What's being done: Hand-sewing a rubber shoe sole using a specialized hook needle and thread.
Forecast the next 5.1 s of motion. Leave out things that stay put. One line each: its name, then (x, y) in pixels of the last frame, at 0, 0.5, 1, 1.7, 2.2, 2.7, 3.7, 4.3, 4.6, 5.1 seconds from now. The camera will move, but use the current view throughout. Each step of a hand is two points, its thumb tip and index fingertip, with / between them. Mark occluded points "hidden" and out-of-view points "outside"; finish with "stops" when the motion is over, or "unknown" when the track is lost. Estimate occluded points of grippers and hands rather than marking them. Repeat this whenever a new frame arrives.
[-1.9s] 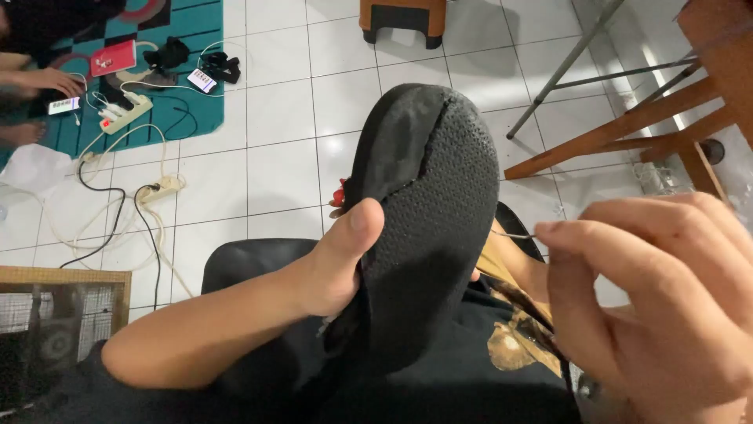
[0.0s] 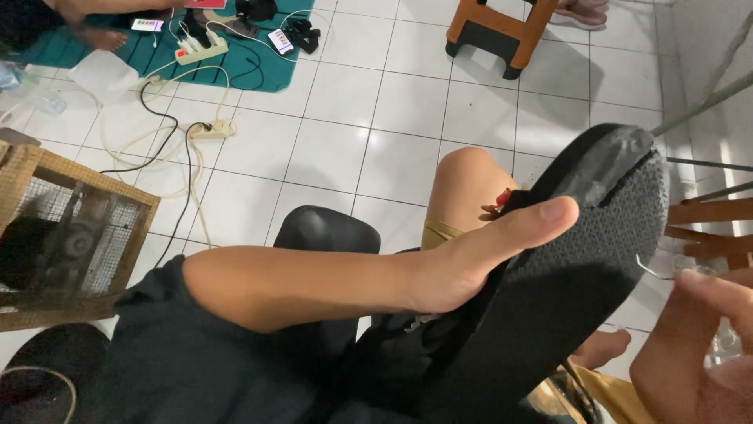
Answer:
black rubber-soled sandal: (551, 283) (544, 281) (543, 280) (544, 278) (543, 277) (543, 281) (544, 277) (540, 284) (530, 279) (534, 277)
double-ended metal hook tool: (718, 280) (713, 286) (711, 283) (714, 285) (712, 281) (710, 276) (703, 266) (722, 294) stops
left hand: (562, 199)/(599, 304) (556, 187)/(609, 291) (556, 184)/(615, 279) (552, 181)/(614, 275) (549, 174)/(616, 255) (555, 172)/(607, 268) (555, 168)/(609, 263) (520, 179)/(581, 253) (508, 191)/(581, 221) (492, 171)/(554, 166)
right hand: (681, 273)/(685, 280) (661, 278)/(673, 285) (664, 277)/(662, 282) (579, 301)/(652, 270) (654, 278)/(648, 267) (648, 271)/(650, 271) (621, 275)/(639, 261) (639, 274)/(634, 275) (665, 264)/(628, 275) (658, 256)/(625, 266)

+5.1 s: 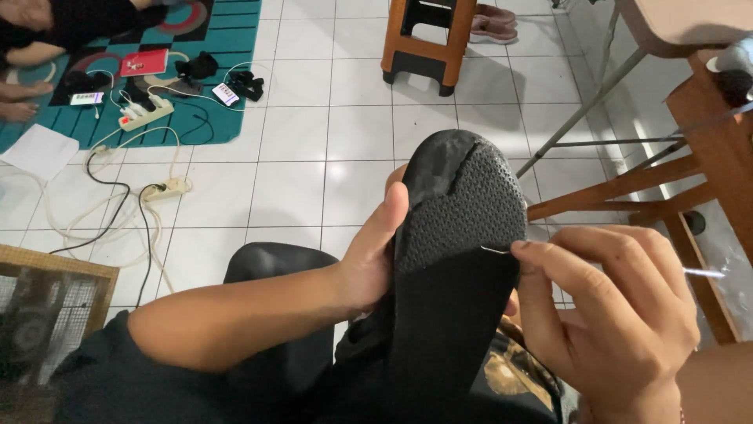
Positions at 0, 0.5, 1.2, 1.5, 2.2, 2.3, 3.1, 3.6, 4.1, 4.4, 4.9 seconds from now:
double-ended metal hook tool: (594, 261) (590, 255) (599, 251) (602, 250) (607, 256) (605, 257) (618, 257) (609, 256) (625, 261) (610, 260) (609, 256)
left hand: (395, 190)/(453, 176) (406, 198)/(460, 186) (417, 205)/(485, 213) (417, 203)/(470, 210) (414, 206)/(454, 211) (413, 205)/(453, 207) (418, 210)/(489, 206) (419, 209)/(487, 202) (421, 213)/(490, 209) (421, 214)/(491, 209) (423, 210)/(492, 202)
right hand: (546, 237)/(522, 251) (538, 228)/(515, 241) (545, 224)/(515, 244) (556, 226)/(515, 249) (553, 230)/(520, 250) (544, 232)/(516, 249) (561, 238)/(524, 253) (543, 234)/(519, 249) (571, 232)/(532, 249) (542, 238)/(519, 254) (551, 234)/(519, 250)

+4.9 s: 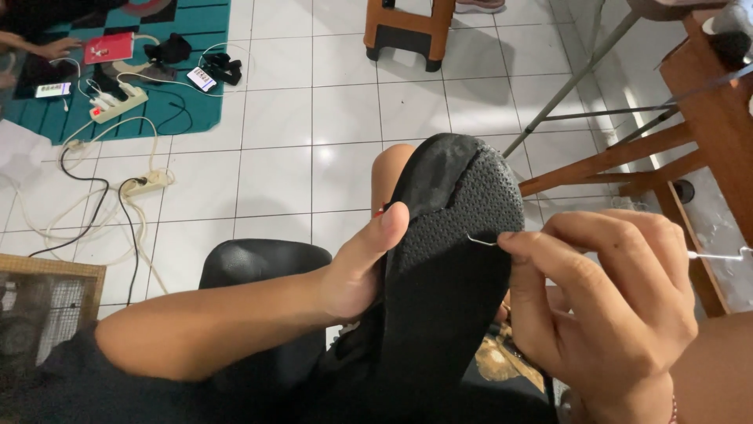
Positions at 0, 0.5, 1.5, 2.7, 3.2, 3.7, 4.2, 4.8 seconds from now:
left hand: (402, 205)/(478, 192) (399, 207)/(467, 201) (404, 206)/(481, 205) (405, 207)/(483, 202) (404, 208)/(479, 200) (406, 209)/(479, 203) (404, 210)/(480, 204) (407, 210)/(482, 210)

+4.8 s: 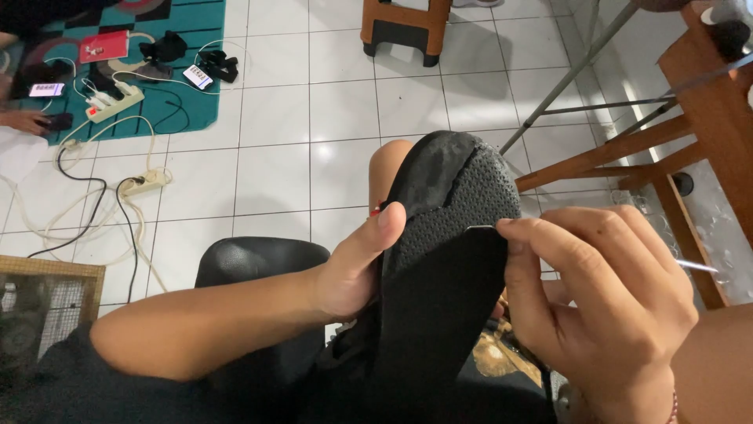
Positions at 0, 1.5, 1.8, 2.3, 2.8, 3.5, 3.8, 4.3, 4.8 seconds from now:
black rubber-soled sandal: (440, 265) (428, 251) stops
double-ended metal hook tool: (591, 245) (540, 251) (542, 253) (538, 251) (538, 252) (552, 249) (543, 252) (542, 257) (547, 256)
left hand: (398, 205)/(476, 204) (379, 179)/(421, 180) (380, 181)/(423, 180) (386, 176)/(464, 182) (385, 176)/(437, 175) (387, 175)/(438, 179) (388, 177)/(438, 179) (393, 180)/(479, 200) (396, 179)/(471, 195)
right hand: (527, 218)/(507, 230) (476, 255)/(444, 266) (474, 251)/(448, 268) (469, 251)/(445, 266) (471, 250)/(447, 267) (477, 240)/(453, 262) (478, 245)/(449, 264) (476, 251)/(445, 266) (481, 244)/(446, 267)

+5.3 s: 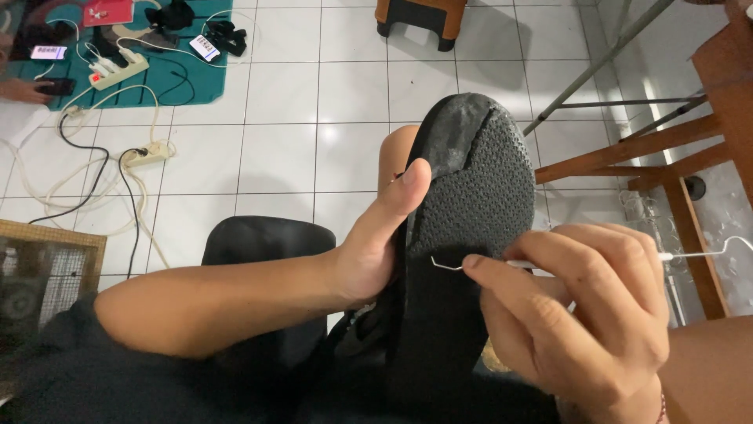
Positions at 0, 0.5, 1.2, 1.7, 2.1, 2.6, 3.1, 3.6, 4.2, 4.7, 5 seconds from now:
black rubber-soled sandal: (460, 245) (457, 236) (441, 211) (433, 203) (433, 205) (436, 208) (436, 210) (437, 213) (439, 219) stops
double-ended metal hook tool: (588, 261) (605, 258) (604, 258) (605, 258) (584, 267) (570, 268) (569, 267) (564, 267) (568, 269) stops
left hand: (425, 164)/(505, 188) (411, 156)/(460, 156) (362, 120)/(455, 108) (337, 116)/(429, 88) (346, 116)/(444, 100) (361, 120)/(466, 127) (362, 122)/(470, 131) (367, 121)/(475, 138) (372, 123)/(462, 127) (376, 124)/(468, 133) (375, 122)/(473, 136)
right hand: (517, 246)/(473, 268) (540, 250)/(485, 268) (530, 245)/(484, 270) (535, 248)/(490, 266) (510, 259)/(472, 280) (488, 256)/(456, 278) (486, 255)/(456, 276) (484, 259)/(454, 276) (483, 268)/(457, 278) (486, 267)/(459, 279) (483, 272)/(457, 280)

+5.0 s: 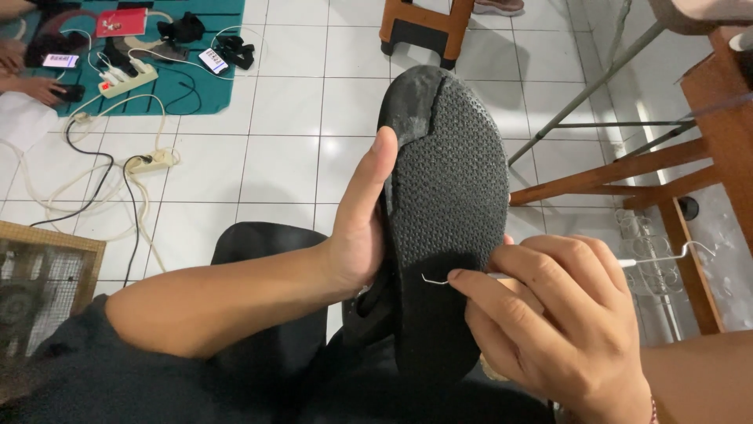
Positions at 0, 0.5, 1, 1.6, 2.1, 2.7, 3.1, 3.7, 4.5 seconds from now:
black rubber-soled sandal: (444, 224) (443, 224) (443, 224) (446, 229) (446, 234) (458, 264) (470, 282) (459, 281) (458, 280)
double-ended metal hook tool: (564, 271) (565, 270) (560, 269) (579, 270) (590, 268) (629, 270) (640, 260) (614, 272) (613, 267)
left hand: (386, 130)/(475, 145) (388, 132)/(478, 153) (387, 129)/(482, 154) (392, 136)/(470, 144) (401, 142)/(468, 144) (435, 189)/(441, 237) (446, 222)/(492, 242) (424, 167)/(510, 179) (422, 173)/(429, 199)
right hand: (482, 272)/(458, 279) (483, 269)/(460, 279) (480, 270)/(457, 277) (501, 267)/(473, 277) (517, 258)/(486, 272) (560, 241)/(535, 251) (583, 224)/(567, 231) (556, 240)/(538, 243) (554, 236)/(535, 242)

